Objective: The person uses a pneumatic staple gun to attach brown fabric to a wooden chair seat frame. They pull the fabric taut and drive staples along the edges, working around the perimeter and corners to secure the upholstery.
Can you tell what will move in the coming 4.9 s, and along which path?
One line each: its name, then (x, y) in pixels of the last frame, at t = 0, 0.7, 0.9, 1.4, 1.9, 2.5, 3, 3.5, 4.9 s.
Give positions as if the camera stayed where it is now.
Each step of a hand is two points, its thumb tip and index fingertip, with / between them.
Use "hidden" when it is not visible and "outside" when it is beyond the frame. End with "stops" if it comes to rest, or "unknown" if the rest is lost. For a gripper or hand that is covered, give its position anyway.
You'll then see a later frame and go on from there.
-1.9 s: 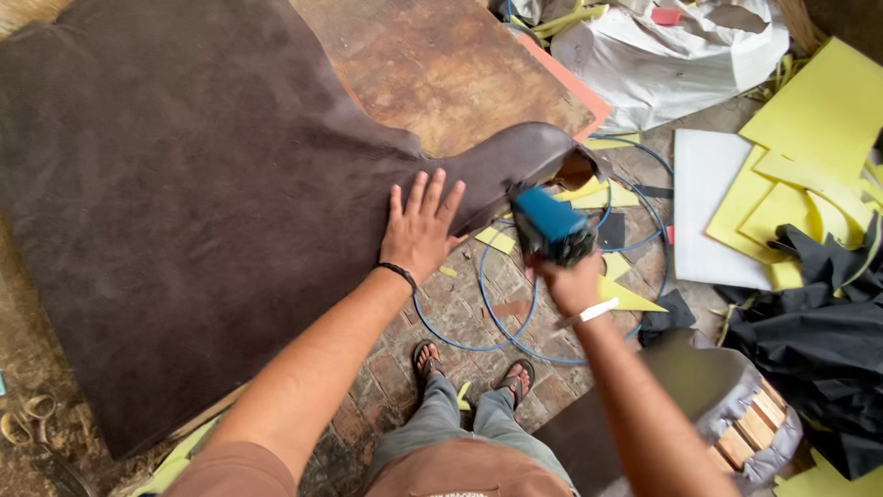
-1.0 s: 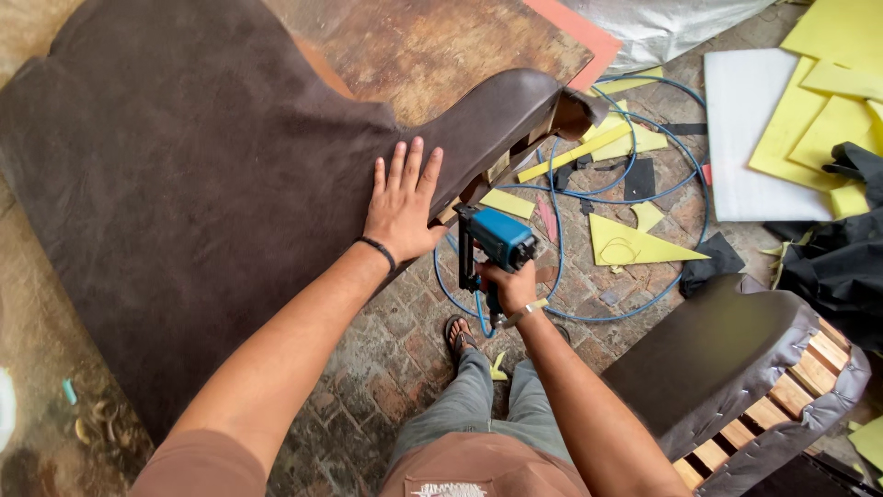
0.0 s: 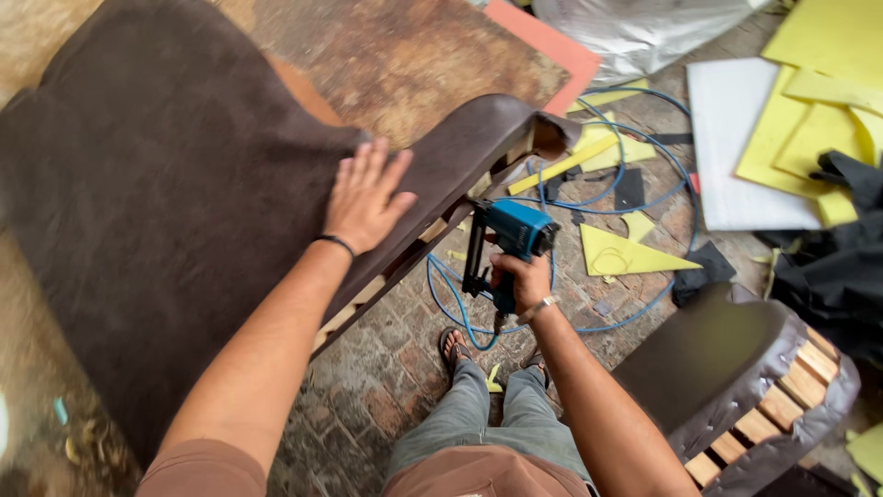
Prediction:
blue pneumatic staple gun: (510, 242) (411, 297) (407, 273) (431, 300) (420, 306) (390, 293) (414, 289) (404, 321) (365, 343)
left hand: (413, 194)/(405, 147) (339, 289)/(336, 244) (356, 286)/(352, 239) (387, 261)/(388, 202) (374, 280)/(381, 202) (322, 296)/(320, 254) (332, 298)/(340, 254) (341, 300)/(343, 244) (305, 326)/(307, 281)
right hand: (493, 258)/(492, 239) (386, 303)/(398, 300) (375, 277)/(397, 269) (409, 316)/(414, 292) (404, 327)/(400, 306) (360, 289)/(383, 283) (394, 291)/(403, 288) (383, 330)/(386, 324) (348, 366)/(346, 346)

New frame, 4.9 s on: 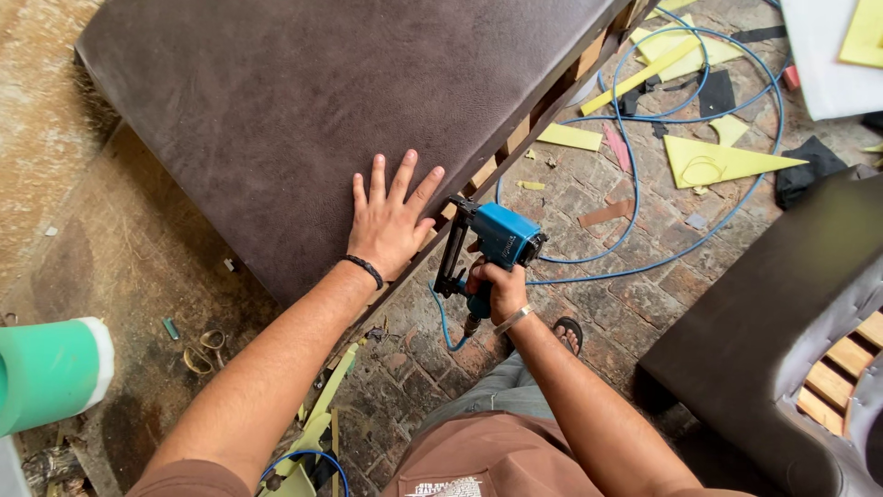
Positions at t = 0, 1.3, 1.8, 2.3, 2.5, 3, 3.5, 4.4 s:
blue pneumatic staple gun: (493, 246) (461, 284) (462, 298) (444, 315) (438, 313) (485, 280) (493, 275) (664, 255)
left hand: (434, 224)/(443, 169) (410, 269)/(412, 200) (376, 256)/(395, 221) (371, 256)/(394, 227) (371, 257)/(394, 228) (365, 258)/(389, 232) (367, 255)/(386, 228) (386, 236)/(364, 200)
right hand: (477, 268)/(471, 251) (448, 309)/(444, 288) (446, 321)/(441, 300) (432, 344)/(428, 320) (428, 340)/(427, 322) (467, 295)/(462, 280) (480, 290)/(472, 275) (649, 275)/(637, 249)

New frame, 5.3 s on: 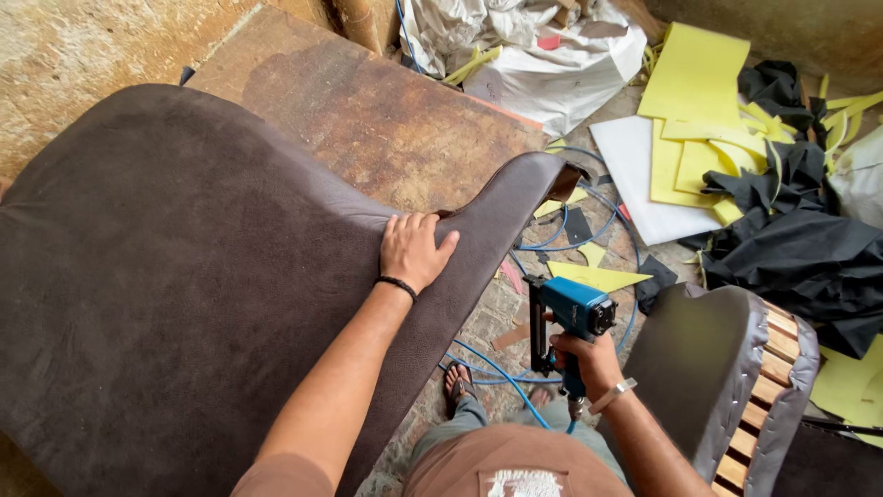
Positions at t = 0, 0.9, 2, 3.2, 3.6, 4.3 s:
blue pneumatic staple gun: (568, 318) (551, 270) (429, 341) (420, 240) (307, 318) (291, 267)
brown upholstered wooden chair panel: (207, 283) (137, 344) (179, 382) (245, 241) (223, 278) (223, 278)
left hand: (454, 236)/(431, 213) (420, 283)/(370, 239) outside (497, 316)/(500, 281) (254, 487)/(252, 472) (271, 453)/(230, 412)
right hand: (554, 339)/(548, 316) (540, 294)/(532, 281) (435, 373)/(416, 351) (434, 267)/(428, 257) (345, 332)/(296, 304) (335, 459)/(339, 422)

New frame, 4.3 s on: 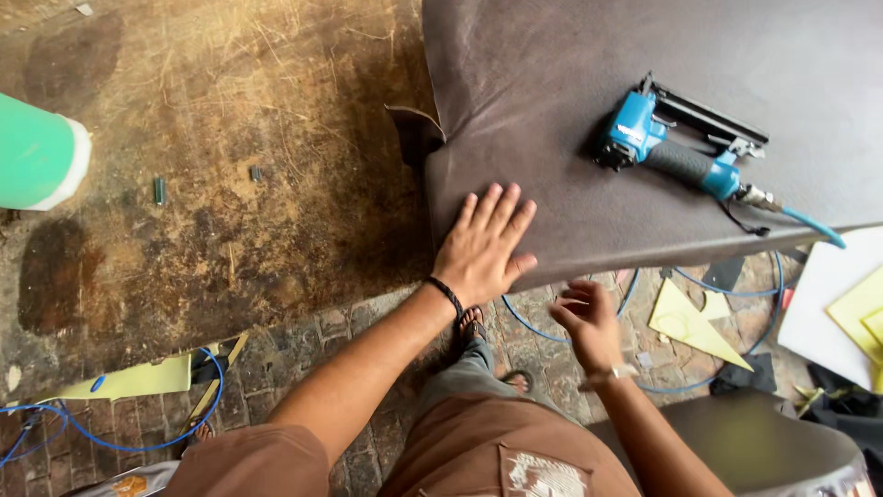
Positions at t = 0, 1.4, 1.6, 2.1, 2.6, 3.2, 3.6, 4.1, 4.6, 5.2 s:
blue pneumatic staple gun: (669, 142) (669, 142) (669, 142) (669, 142) (669, 142) (671, 146) (554, 321) (537, 312) (522, 320) (529, 323)
brown upholstered wooden chair panel: (662, 110) (715, 85) (718, 84) (689, 104) (683, 111) stops
left hand: (536, 259)/(529, 202) (522, 272)/(521, 260) (523, 269)/(526, 263) (515, 252)/(529, 257) (526, 272)/(548, 220) (521, 259)/(549, 196) (518, 260)/(547, 198) (491, 262)/(545, 208) (470, 241)/(545, 214) (474, 249)/(549, 218)
right hand: (555, 304)/(570, 282) (541, 263)/(553, 264) (549, 264)/(558, 267) (553, 270)/(560, 273) (559, 298)/(563, 296) (643, 184)/(691, 142) (567, 338)/(560, 294) (550, 332)/(546, 295) (538, 336)/(533, 296) (542, 340)/(539, 299)

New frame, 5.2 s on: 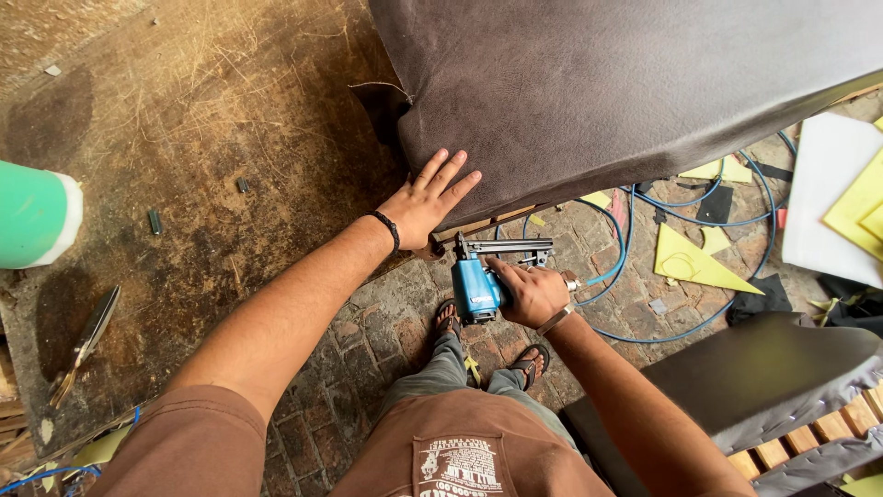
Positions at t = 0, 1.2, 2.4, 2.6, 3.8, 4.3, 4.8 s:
blue pneumatic staple gun: (486, 280) (380, 186) (430, 221) (424, 222) (516, 272) (538, 278) (485, 279)
short strip of staples: (243, 185) (243, 185) (267, 178) hidden hidden hidden hidden
left hand: (418, 221)/(477, 174) (342, 241)/(322, 232) (278, 186)/(270, 178) (281, 186)/(271, 177) (414, 250)/(439, 232) (478, 242)/(491, 287) (376, 232)/(382, 227)
right hand: (504, 294)/(490, 255) (374, 192)/(364, 178) (440, 237)/(431, 214) (437, 238)/(428, 216) (524, 288)/(520, 254) (532, 291)/(520, 254) (470, 289)/(465, 270)

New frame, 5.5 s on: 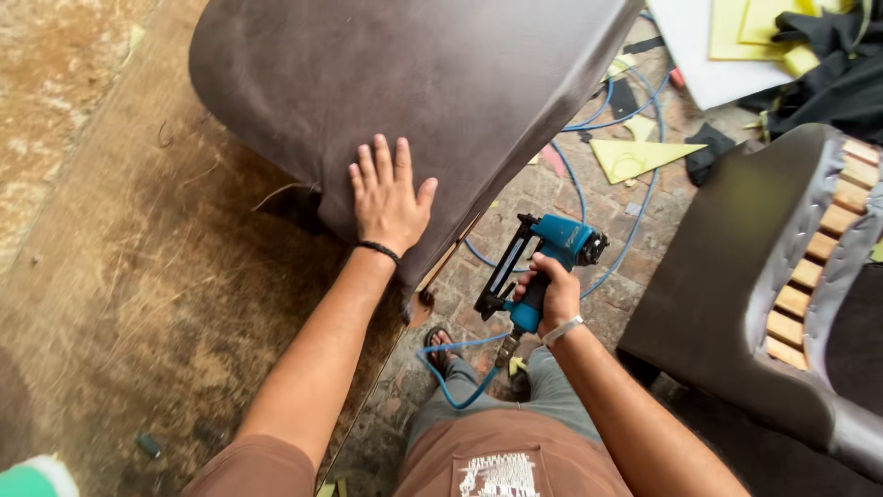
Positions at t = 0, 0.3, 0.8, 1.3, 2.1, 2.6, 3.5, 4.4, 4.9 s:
blue pneumatic staple gun: (545, 260) (579, 202) (599, 130) (633, 114) (552, 157) (547, 169) (494, 209) (508, 227) (509, 239)
left hand: (431, 181)/(398, 139) (486, 152)/(463, 112) (484, 114)/(453, 81) (590, 108)/(607, 64) (516, 123)/(528, 48) (493, 148)/(525, 60) (451, 201)/(445, 151) (477, 198)/(487, 130) (439, 223)/(434, 174)
right hand: (538, 259)/(534, 272) (570, 202)/(569, 211) (584, 129)/(578, 133) (599, 110)/(612, 112) (539, 166)/(539, 164) (532, 181)/(530, 177) (458, 227)/(471, 222) (503, 250)/(490, 235) (494, 249)/(499, 249)

